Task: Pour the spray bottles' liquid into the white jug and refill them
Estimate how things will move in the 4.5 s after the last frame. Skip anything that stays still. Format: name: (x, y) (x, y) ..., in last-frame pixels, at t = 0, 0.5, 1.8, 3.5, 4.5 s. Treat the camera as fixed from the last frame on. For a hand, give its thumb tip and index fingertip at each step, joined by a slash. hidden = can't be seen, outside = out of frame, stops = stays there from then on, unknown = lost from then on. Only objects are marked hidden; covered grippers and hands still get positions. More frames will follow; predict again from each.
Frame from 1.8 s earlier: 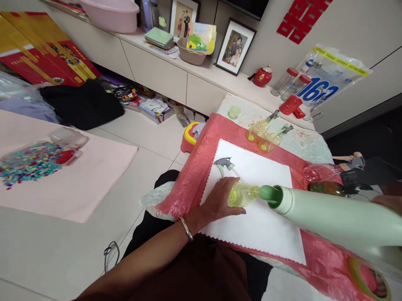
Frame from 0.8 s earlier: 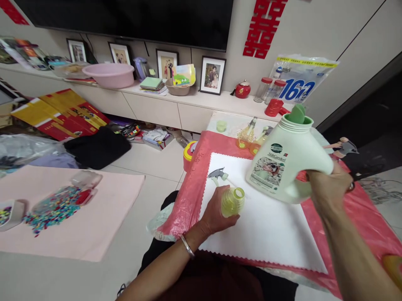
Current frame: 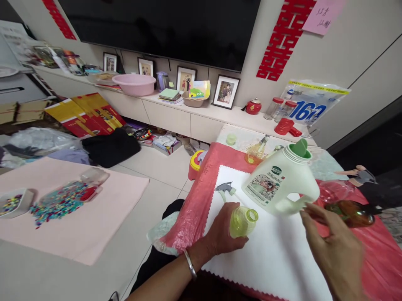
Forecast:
yellow ribbed spray bottle: (242, 222) (245, 234) (245, 228) (243, 231) (240, 231)
grey trigger spray head: (225, 189) (224, 189) (269, 220) (264, 220) (261, 218)
left hand: (245, 242)/(238, 206) (247, 259)/(246, 220) (251, 255)/(247, 211) (253, 254)/(254, 222) (248, 251)/(246, 216)
right hand: (303, 210)/(304, 202) (230, 195)/(233, 192) (265, 225)/(262, 209) (256, 226)/(260, 215) (258, 232)/(253, 213)

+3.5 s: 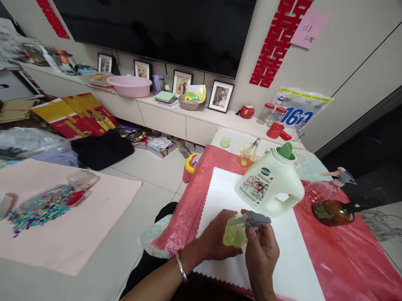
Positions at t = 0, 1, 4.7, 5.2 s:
left hand: (245, 254)/(246, 223) (239, 251)/(238, 217) (243, 262)/(238, 216) (241, 261)/(239, 215)
right hand: (247, 226)/(251, 216) (248, 231)/(244, 213) (256, 221)/(251, 206) (246, 231)/(242, 210)

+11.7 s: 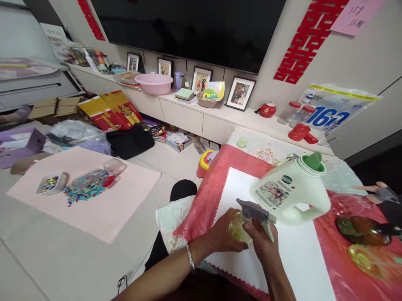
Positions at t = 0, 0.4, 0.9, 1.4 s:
grey trigger spray head: (256, 214) (308, 208) (233, 183) (232, 186)
left hand: (249, 251)/(244, 214) (248, 255)/(244, 218) (243, 257)/(239, 217) (243, 250)/(237, 213)
right hand: (245, 221)/(244, 206) (285, 208)/(288, 191) (235, 183)/(239, 183) (256, 200)/(254, 194)

